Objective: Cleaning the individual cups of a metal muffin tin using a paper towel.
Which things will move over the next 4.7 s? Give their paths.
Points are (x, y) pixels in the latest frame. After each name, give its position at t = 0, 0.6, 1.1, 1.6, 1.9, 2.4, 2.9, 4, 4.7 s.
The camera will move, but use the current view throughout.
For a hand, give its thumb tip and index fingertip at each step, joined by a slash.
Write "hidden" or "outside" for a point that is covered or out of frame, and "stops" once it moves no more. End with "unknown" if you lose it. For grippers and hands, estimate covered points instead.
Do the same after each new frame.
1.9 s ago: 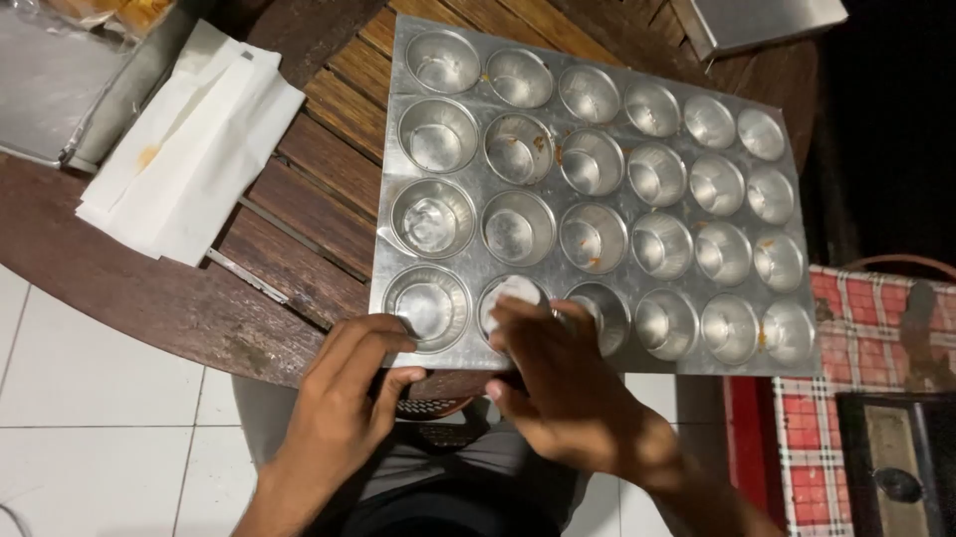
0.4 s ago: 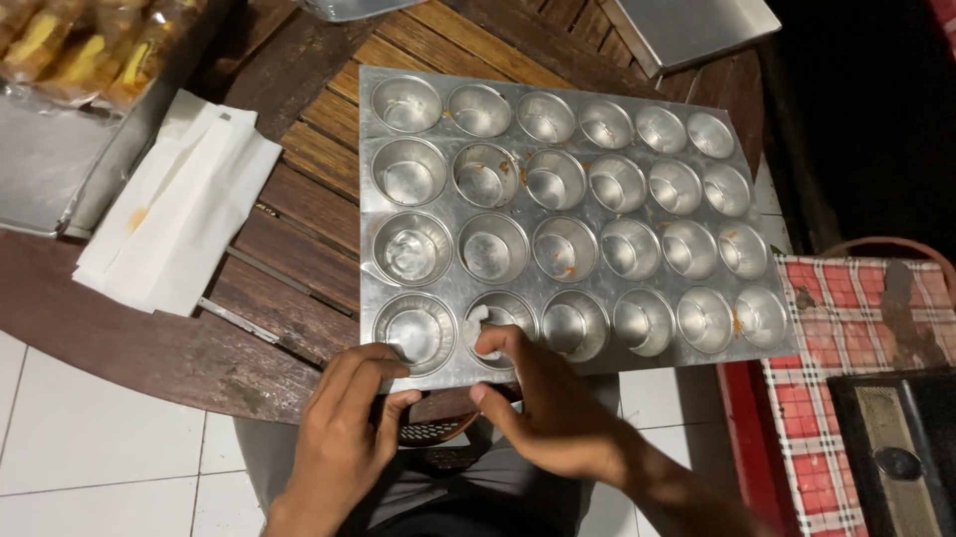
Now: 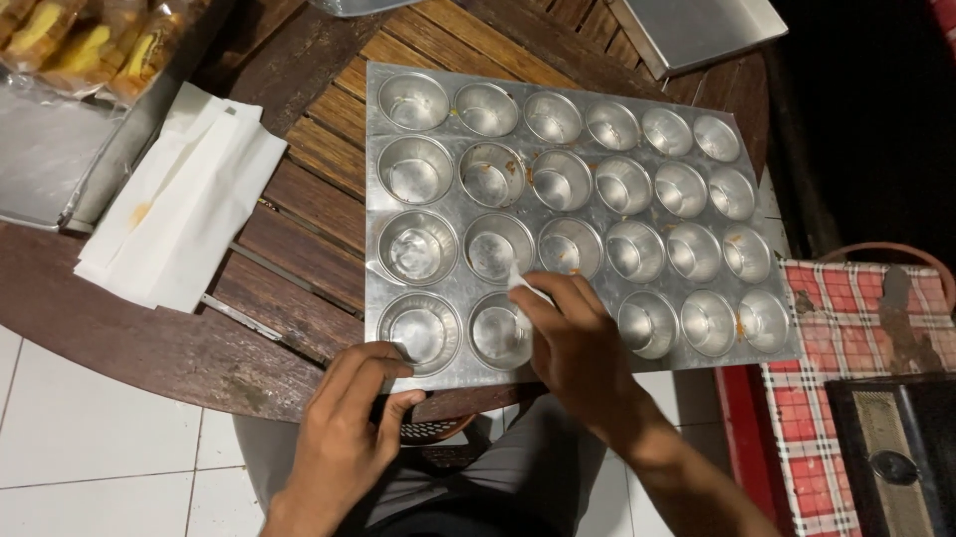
crumpled white paper towel: (521, 283) (601, 291) (612, 300) (658, 329) (623, 335) (465, 339) (467, 337) hidden (524, 282)
left hand: (419, 387)/(408, 373) (416, 384)/(409, 372) (414, 390)/(405, 375) (517, 415)/(496, 388) (479, 397)/(463, 381) (392, 393)/(362, 366) (397, 402)/(370, 374) (400, 402)/(358, 394) (401, 403)/(366, 403)
right hand: (545, 309)/(514, 289) (630, 295)/(596, 278) (627, 319)/(608, 304) (680, 331)/(674, 311) (657, 350)/(628, 313) (456, 381)/(451, 347) (481, 390)/(464, 366) (403, 346)/(400, 342) (559, 305)/(536, 258)

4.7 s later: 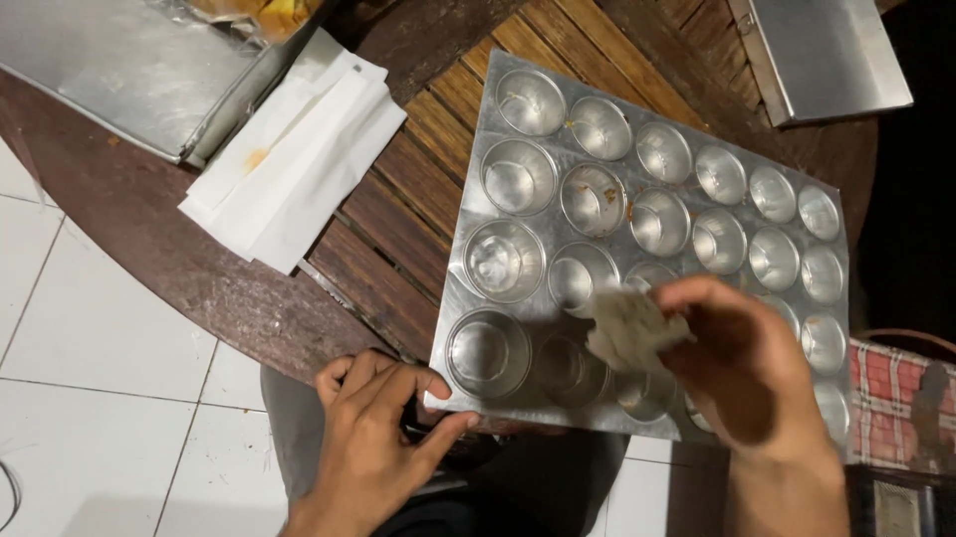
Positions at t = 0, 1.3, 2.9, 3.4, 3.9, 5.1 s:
crumpled white paper towel: (633, 330) (571, 411) hidden (663, 403) (485, 468) (436, 276)
left hand: (473, 415)/(439, 407) (354, 381)/(343, 386) (377, 438)/(390, 410) (442, 405)/(419, 389) (511, 500)/(494, 456) (436, 396)/(409, 360)
right hand: (664, 362)/(658, 312) (603, 420)/(585, 396) unknown

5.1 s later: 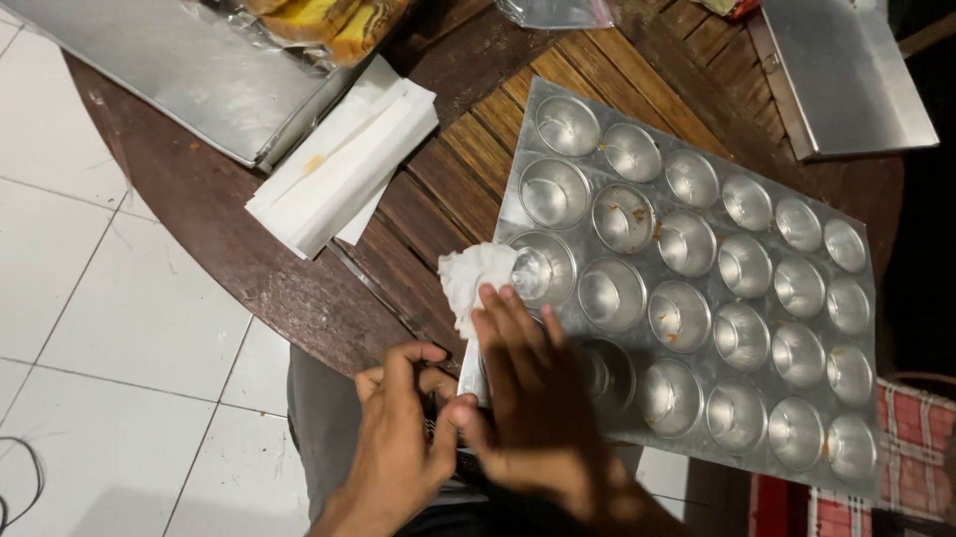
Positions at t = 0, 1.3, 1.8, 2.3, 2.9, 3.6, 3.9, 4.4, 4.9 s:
crumpled white paper towel: (476, 282) (466, 346) (480, 357) (508, 382) (553, 337) (580, 299) (496, 283) (555, 285) (541, 365)
left hand: (468, 399)/(443, 363) (461, 399)/(438, 386) (460, 395)/(440, 386) (464, 411)/(468, 405) (483, 395)/(481, 391) (487, 399)/(485, 387) (476, 403)/(486, 388) (490, 403)/(485, 386) (493, 402)/(486, 385)
right hand: (458, 407)/(472, 321) (447, 489)/(472, 379) (460, 492)/(484, 400) (500, 471)/(510, 408) (502, 456)/(545, 365) (508, 407)/(565, 330) (456, 401)/(493, 313) (508, 390)/(547, 319) (506, 476)/(540, 386)

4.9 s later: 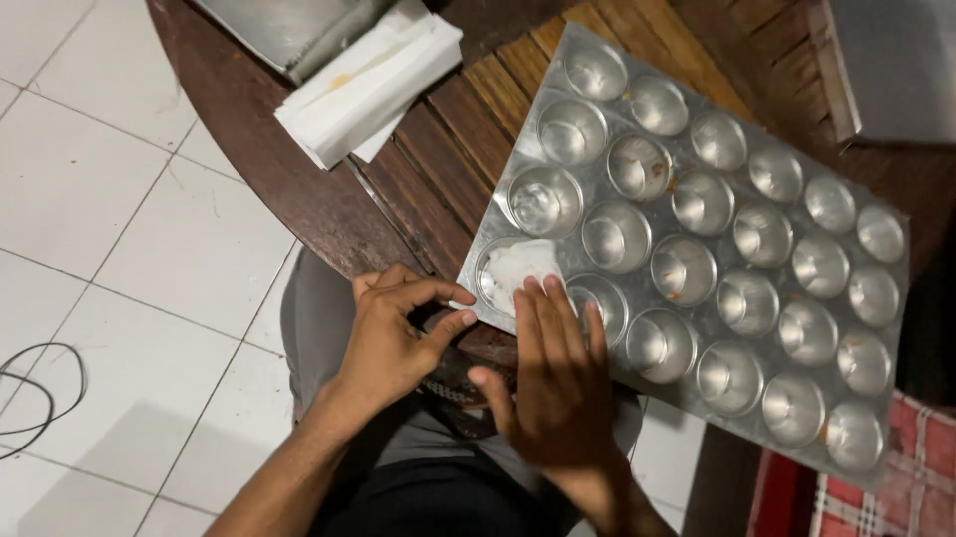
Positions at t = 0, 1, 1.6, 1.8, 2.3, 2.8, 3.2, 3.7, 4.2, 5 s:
crumpled white paper towel: (523, 272) (511, 258) (508, 268) (518, 256) (513, 261) (518, 261) (515, 266) (516, 253) (530, 246) (523, 252)
left hand: (477, 317)/(473, 299) (485, 314)/(479, 302) (492, 318)/(468, 314) stops
right hand: (475, 369)/(520, 294) (456, 314)/(498, 249) (459, 343)/(493, 273) (466, 331)/(497, 259) (469, 341)/(498, 272) (464, 333)/(508, 257) (464, 343)/(508, 252) (456, 344)/(500, 259) (466, 318)/(505, 247) (453, 335)/(502, 256)

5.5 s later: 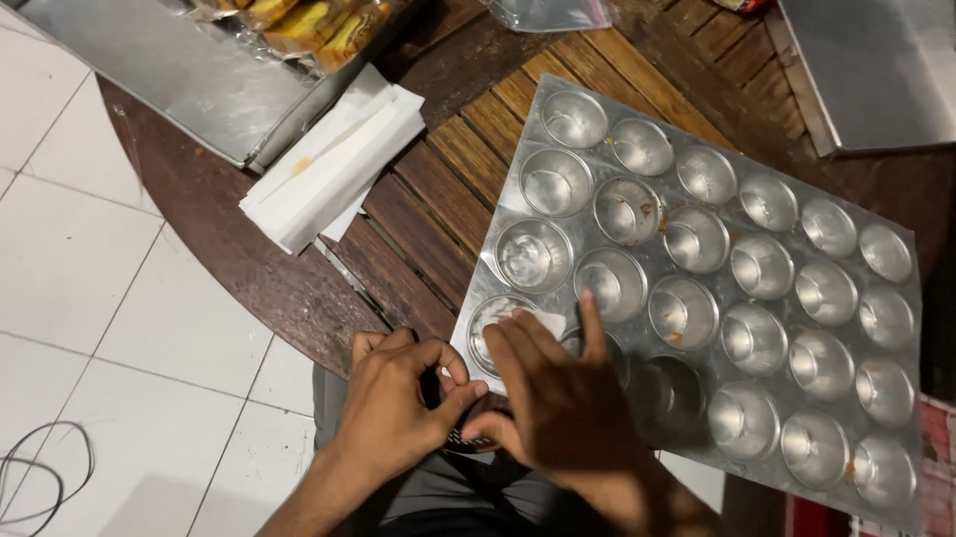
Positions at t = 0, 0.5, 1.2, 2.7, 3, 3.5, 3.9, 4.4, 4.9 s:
crumpled white paper towel: (515, 322) (556, 340) (699, 392) (590, 349) (547, 367) (613, 349) (621, 374) (587, 422) (571, 419)
left hand: (486, 390)/(460, 388) (486, 388)/(460, 387) (486, 387)/(458, 386) (525, 395)/(508, 371) (522, 396)/(507, 374) (527, 399)/(507, 377) (526, 399)/(507, 377) (525, 399)/(506, 376) (517, 406)/(506, 378)
right hand: (459, 434)/(492, 334) (572, 359)/(575, 324) (716, 419)/(752, 374) (615, 396)/(591, 395) (506, 430)/(539, 393) (565, 406)/(622, 335) (561, 424)/(638, 363) (535, 511)/(587, 423) (516, 475)/(587, 395)

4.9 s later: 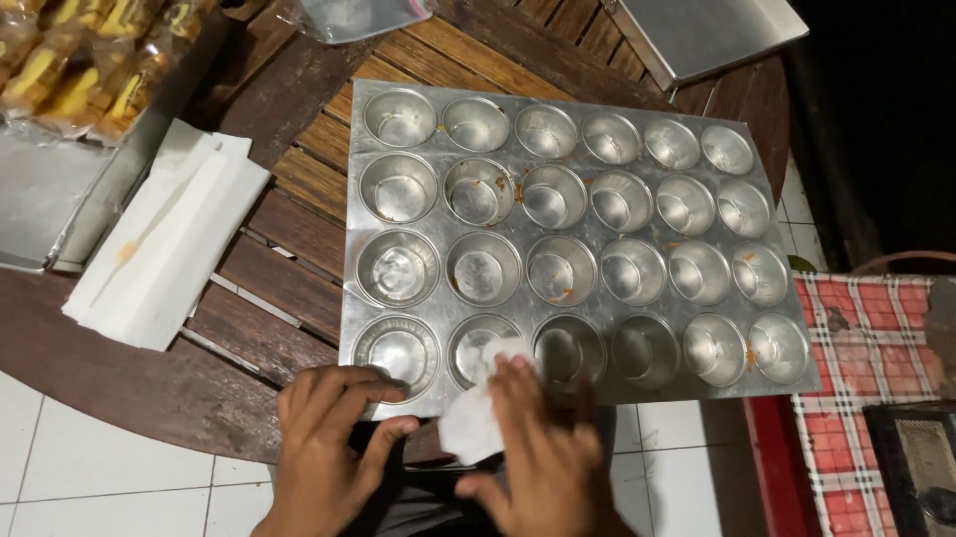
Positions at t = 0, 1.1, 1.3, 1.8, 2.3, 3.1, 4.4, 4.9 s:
crumpled white paper towel: (480, 410) (532, 369) (513, 337) (495, 373) (447, 458) hidden hidden hidden
stack of white paper towels: (167, 237) (167, 237) (167, 237) (167, 237) (167, 226) (135, 255) (206, 274) (206, 274)
fresh white paper towel sheet: hidden hidden hidden hidden hidden (43, 274) (490, 477) (760, 400)
left hand: (416, 418)/(401, 394) (417, 418)/(399, 393) (418, 419)/(402, 393) (419, 419)/(400, 397) (205, 335)/(170, 313) (45, 385)/(37, 378) outside/(546, 509) (406, 426)/(400, 398)
right hand: (440, 485)/(487, 382) (570, 367)/(553, 326) (541, 370)/(527, 343) (520, 391)/(503, 378) (462, 465)/(453, 452) (408, 524)/(402, 502) (558, 494)/(553, 488) (838, 442)/(836, 380)

